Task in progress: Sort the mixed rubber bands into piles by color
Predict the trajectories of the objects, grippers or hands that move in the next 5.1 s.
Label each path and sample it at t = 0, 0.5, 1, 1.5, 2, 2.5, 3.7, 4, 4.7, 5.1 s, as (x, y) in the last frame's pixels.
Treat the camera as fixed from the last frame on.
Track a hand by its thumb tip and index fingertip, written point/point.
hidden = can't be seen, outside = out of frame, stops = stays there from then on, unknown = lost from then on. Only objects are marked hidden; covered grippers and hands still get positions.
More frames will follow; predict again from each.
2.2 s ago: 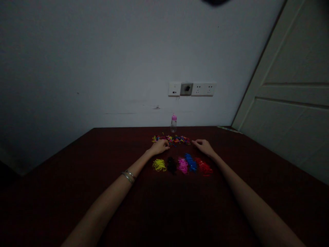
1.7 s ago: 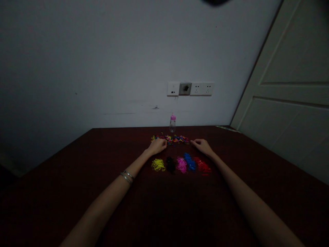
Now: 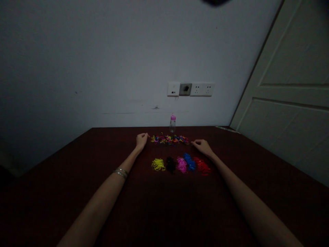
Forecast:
yellow rubber band: hidden hidden hidden (188, 142) (162, 160) hidden hidden hidden hidden hidden
pink rubber band: hidden hidden hidden hidden hidden hidden (157, 143) (158, 144) (179, 156) hidden
left hand: (147, 134)/(150, 137) (147, 135)/(150, 138) (147, 135)/(149, 138) (147, 135)/(150, 138) (147, 135)/(150, 138) (150, 135)/(152, 138) (156, 144)/(156, 144) (156, 144)/(157, 144) (177, 155)/(178, 156) (168, 140)/(167, 145)
right hand: (192, 142)/(193, 147) (189, 145)/(188, 143) (188, 144)/(189, 145) (189, 142)/(189, 142) (163, 158)/(163, 160) (172, 147)/(172, 148) (196, 139)/(195, 142) stops

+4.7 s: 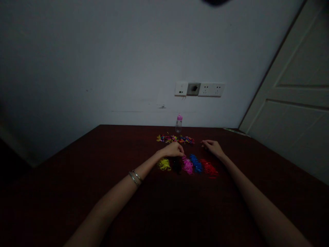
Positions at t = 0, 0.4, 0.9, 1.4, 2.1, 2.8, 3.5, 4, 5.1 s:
pink rubber band: hidden hidden (191, 145) (191, 144) (180, 149) hidden hidden hidden hidden
blue rubber band: hidden hidden hidden hidden hidden hidden (172, 146) (173, 146) (192, 157)
left hand: (183, 156)/(183, 157) (174, 140)/(173, 145) (160, 135)/(161, 140) (160, 137)/(161, 141) (160, 137)/(161, 141) (162, 140)/(163, 143) (171, 146)/(171, 146) (171, 145)/(173, 147) (190, 157)/(192, 157)
right hand: (203, 141)/(201, 144) (201, 142)/(200, 144) (192, 146)/(192, 146) (193, 145)/(193, 147) (181, 148)/(181, 149) (185, 148)/(185, 150) (202, 143)/(201, 145) stops

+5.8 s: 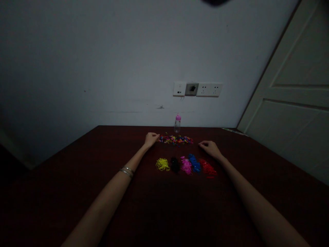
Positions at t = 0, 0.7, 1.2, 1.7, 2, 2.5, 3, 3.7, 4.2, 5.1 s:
pink rubber band: hidden hidden hidden hidden (192, 143) (193, 140) (192, 142) (187, 148) hidden hidden
right hand: (200, 144)/(198, 146) (195, 145)/(192, 144) (194, 146)/(191, 145) (194, 146)/(190, 145) (194, 145)/(190, 145) (196, 141)/(193, 141) (194, 143)/(193, 143) (191, 148)/(189, 147) (186, 153)/(182, 151) (200, 144)/(198, 144)

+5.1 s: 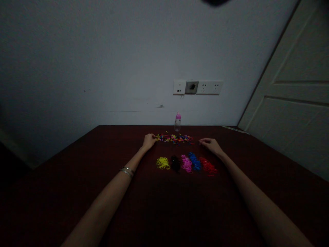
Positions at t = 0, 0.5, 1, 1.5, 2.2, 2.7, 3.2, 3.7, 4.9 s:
yellow rubber band: (157, 139) (157, 139) (157, 137) (162, 154) hidden hidden hidden hidden hidden
left hand: (156, 139)/(156, 138) (156, 140)/(157, 140) (155, 136)/(156, 137) (159, 152)/(160, 152) (153, 135)/(153, 137) (154, 136)/(153, 139) stops
right hand: (200, 142)/(199, 142) (201, 142)/(199, 143) (201, 142)/(199, 143) (201, 143)/(199, 143) (201, 143)/(198, 143) (191, 145)/(191, 143) (191, 144)/(190, 143) (193, 146)/(192, 147) (201, 148)/(199, 148)

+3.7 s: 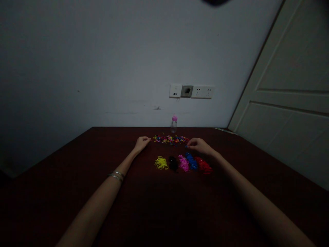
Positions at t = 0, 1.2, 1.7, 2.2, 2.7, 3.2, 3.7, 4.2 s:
yellow rubber band: hidden hidden hidden (154, 140) (153, 140) (153, 143) (158, 157) hidden
left hand: (151, 139)/(151, 142) (151, 140)/(151, 142) (150, 139)/(150, 142) (154, 142)/(154, 140) (152, 141)/(153, 142) (152, 143)/(152, 144) (158, 158)/(157, 157) (148, 140)/(149, 140)
right hand: (188, 147)/(188, 148) (196, 148)/(194, 148) (203, 145)/(200, 144) (202, 147)/(199, 146) stops

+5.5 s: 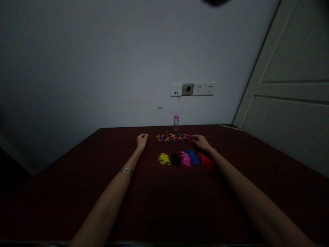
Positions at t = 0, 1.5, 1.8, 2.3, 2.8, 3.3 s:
left hand: (147, 134)/(149, 136) (149, 135)/(150, 137) (149, 135)/(150, 137) (155, 141)/(156, 140) stops
right hand: (193, 141)/(189, 138) (205, 145)/(198, 141) (210, 147)/(202, 141) stops

